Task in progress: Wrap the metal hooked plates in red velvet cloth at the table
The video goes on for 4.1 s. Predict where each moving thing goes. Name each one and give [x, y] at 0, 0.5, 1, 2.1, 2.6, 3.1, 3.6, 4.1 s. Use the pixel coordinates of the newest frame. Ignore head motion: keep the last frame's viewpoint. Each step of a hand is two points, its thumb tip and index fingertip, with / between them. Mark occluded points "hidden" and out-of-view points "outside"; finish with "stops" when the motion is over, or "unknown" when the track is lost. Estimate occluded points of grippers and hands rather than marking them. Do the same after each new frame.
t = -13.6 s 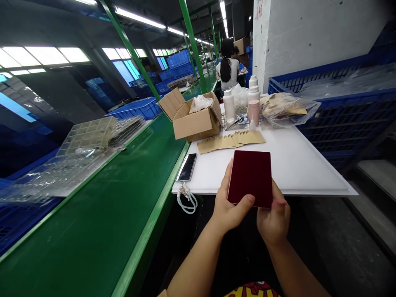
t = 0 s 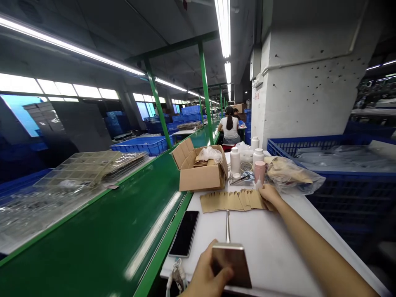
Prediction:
shiny metal hooked plate: [231, 264] [245, 248] [244, 245] stops
red velvet cloth square: [262, 196] [277, 239] [271, 286] [185, 247] [194, 245] [197, 254] [225, 295] [237, 287]
tan backing paper: [264, 198] [276, 244] [284, 289] [305, 188] [290, 175] hidden hidden hidden
left hand: [231, 271]/[224, 259] [244, 244]/[238, 231] [262, 279]/[260, 286] [203, 235]/[201, 235] [204, 234]/[204, 233] [205, 233]/[201, 232] [199, 266]/[190, 258] [210, 272]/[206, 246]
right hand: [258, 189]/[260, 190] [277, 232]/[281, 241] outside [309, 191]/[301, 189] [294, 174]/[290, 172] unknown

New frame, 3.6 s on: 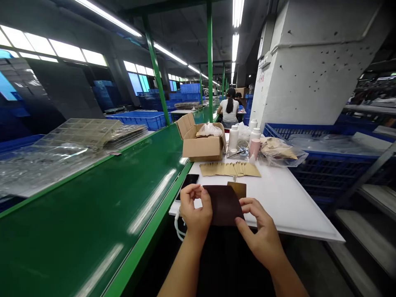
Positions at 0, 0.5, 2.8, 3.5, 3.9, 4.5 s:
red velvet cloth square: [222, 205] [230, 207] [272, 208] [241, 202] [240, 208] [240, 202]
left hand: [204, 191]/[197, 185] [212, 196]/[207, 186] [230, 200]/[226, 199] [232, 204]/[229, 207] [229, 202]/[226, 209] [228, 196]/[228, 201]
right hand: [238, 216]/[239, 215] [257, 219]/[257, 201] [285, 211]/[285, 210] [250, 205]/[255, 198] [248, 202]/[247, 205] [250, 200]/[258, 191]

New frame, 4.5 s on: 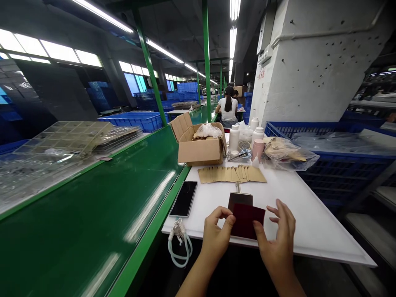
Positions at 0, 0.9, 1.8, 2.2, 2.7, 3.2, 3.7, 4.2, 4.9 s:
shiny metal hooked plate: [240, 200] [240, 200] [240, 200] [240, 200] [240, 200] [240, 200] [246, 213] [242, 211] [243, 210]
red velvet cloth square: [247, 222] [241, 211] [240, 211] [241, 211] [240, 212] [241, 211] [243, 213] [241, 208] [241, 207]
left hand: [233, 214]/[232, 219] [231, 203]/[229, 210] [232, 202]/[230, 209] [232, 201]/[230, 209] [232, 198]/[227, 209] [230, 197]/[224, 202] [246, 194]/[245, 196] [240, 207]/[234, 194] [233, 213]/[234, 212]
right hand: [260, 220]/[269, 206] [252, 208]/[252, 218] [251, 207]/[253, 218] [252, 206]/[253, 217] [251, 203]/[254, 217] [251, 200]/[256, 218] [250, 198]/[257, 218] [260, 205]/[259, 221] [245, 213]/[248, 215]

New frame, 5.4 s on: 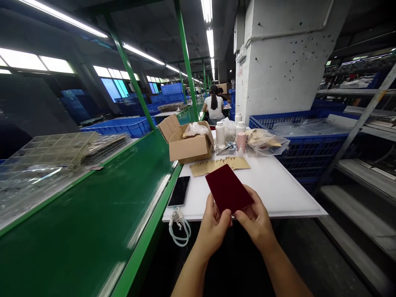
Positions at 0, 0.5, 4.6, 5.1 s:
shiny metal hooked plate: [228, 191] [230, 200] outside hidden
red velvet cloth square: [228, 191] [230, 199] hidden hidden
left hand: [232, 207]/[223, 190] [230, 218]/[222, 199] unknown
right hand: [237, 208]/[240, 185] [255, 203]/[242, 192] outside unknown

